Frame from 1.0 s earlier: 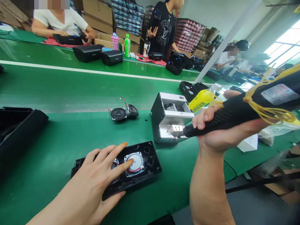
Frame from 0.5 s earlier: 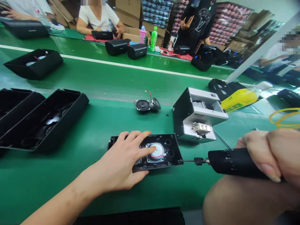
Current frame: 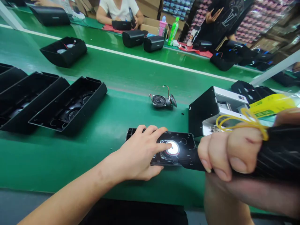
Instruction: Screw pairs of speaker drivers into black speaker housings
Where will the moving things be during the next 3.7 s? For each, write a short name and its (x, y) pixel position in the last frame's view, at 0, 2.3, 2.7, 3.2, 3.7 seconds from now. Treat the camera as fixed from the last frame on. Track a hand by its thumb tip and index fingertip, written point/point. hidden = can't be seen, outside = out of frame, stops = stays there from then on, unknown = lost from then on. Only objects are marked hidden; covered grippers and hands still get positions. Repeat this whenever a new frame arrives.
black electric screwdriver: (267, 153) outside outside outside hidden
left hand: (161, 165)/(170, 149) (143, 157)/(155, 146) (140, 157)/(154, 146) (139, 156)/(151, 146) (142, 163)/(151, 150)

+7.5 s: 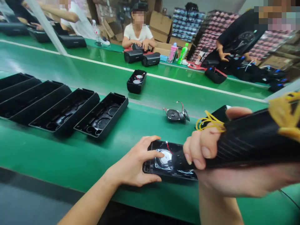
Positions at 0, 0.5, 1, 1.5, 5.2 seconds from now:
black electric screwdriver: (248, 141) (205, 137) (200, 135) (203, 148) (255, 166)
black speaker housing: (171, 161) (166, 161) (165, 161) (160, 163) (153, 74)
left hand: (159, 183)/(163, 159) (160, 181)/(163, 161) (160, 181)/(162, 162) (161, 181)/(162, 164) (111, 128)/(112, 125)

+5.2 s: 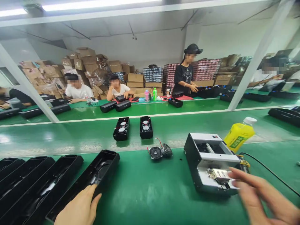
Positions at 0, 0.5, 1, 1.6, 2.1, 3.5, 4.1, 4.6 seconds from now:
black speaker housing: (89, 184) (113, 211) outside stops
round speaker driver with wire: (156, 153) (156, 153) (156, 153) (155, 155) (126, 164) outside outside outside
round speaker driver with wire: (166, 151) (164, 150) (164, 151) (169, 149) (166, 156) outside outside outside

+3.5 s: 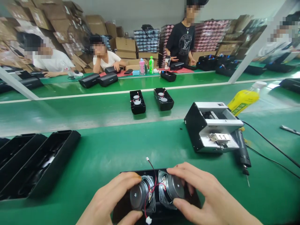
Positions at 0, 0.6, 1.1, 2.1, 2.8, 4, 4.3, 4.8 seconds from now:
black electric screwdriver: (241, 148) (241, 148) (241, 148) (241, 148) (241, 148) (241, 148) (271, 140) outside
black speaker housing: (157, 197) (157, 197) (157, 197) (157, 197) (157, 197) (153, 195) (152, 193) (151, 191)
round speaker driver with wire: (142, 194) (145, 192) (145, 190) (145, 190) (145, 190) hidden hidden (167, 174)
round speaker driver with wire: (171, 189) (167, 189) (167, 188) (168, 189) (168, 189) (183, 178) stops
left hand: (139, 201)/(142, 183) (140, 202)/(148, 193) (149, 201)/(148, 189) (146, 203)/(147, 189) (147, 202)/(147, 189) (166, 192)/(169, 178) (166, 193)/(169, 178) (154, 204)/(167, 185)
right hand: (178, 197)/(168, 175) (166, 198)/(164, 186) (165, 197)/(163, 182) (166, 199)/(165, 184) (167, 199)/(165, 184) (231, 132)/(238, 136) (261, 128)/(246, 129) (299, 113)/(260, 109)

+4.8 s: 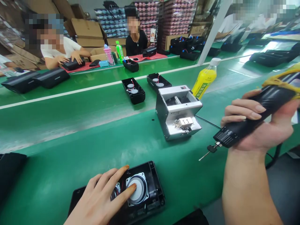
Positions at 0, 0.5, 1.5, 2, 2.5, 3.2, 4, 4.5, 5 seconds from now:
black electric screwdriver: (260, 111) (298, 56) (248, 110) (172, 115) (164, 115) (136, 115) (247, 74) (249, 94) (176, 120)
black speaker housing: (120, 197) (133, 179) (136, 182) (135, 184) (135, 184) (134, 183) (133, 183) (136, 183) (142, 180)
left hand: (121, 212)/(133, 188) (133, 188)/(148, 172) (137, 193)/(151, 172) (138, 191)/(150, 173) (140, 192)/(151, 173) (137, 192)/(151, 172) (133, 195)/(149, 174) (127, 197)/(147, 179) (134, 206)/(148, 180)

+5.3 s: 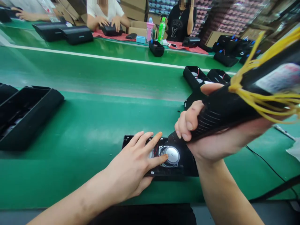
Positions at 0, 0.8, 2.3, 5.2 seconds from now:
black electric screwdriver: (244, 100) (216, 96) outside (183, 99)
left hand: (149, 175)/(168, 158) (150, 175)/(168, 157) (143, 165)/(168, 157) (146, 159)/(150, 148)

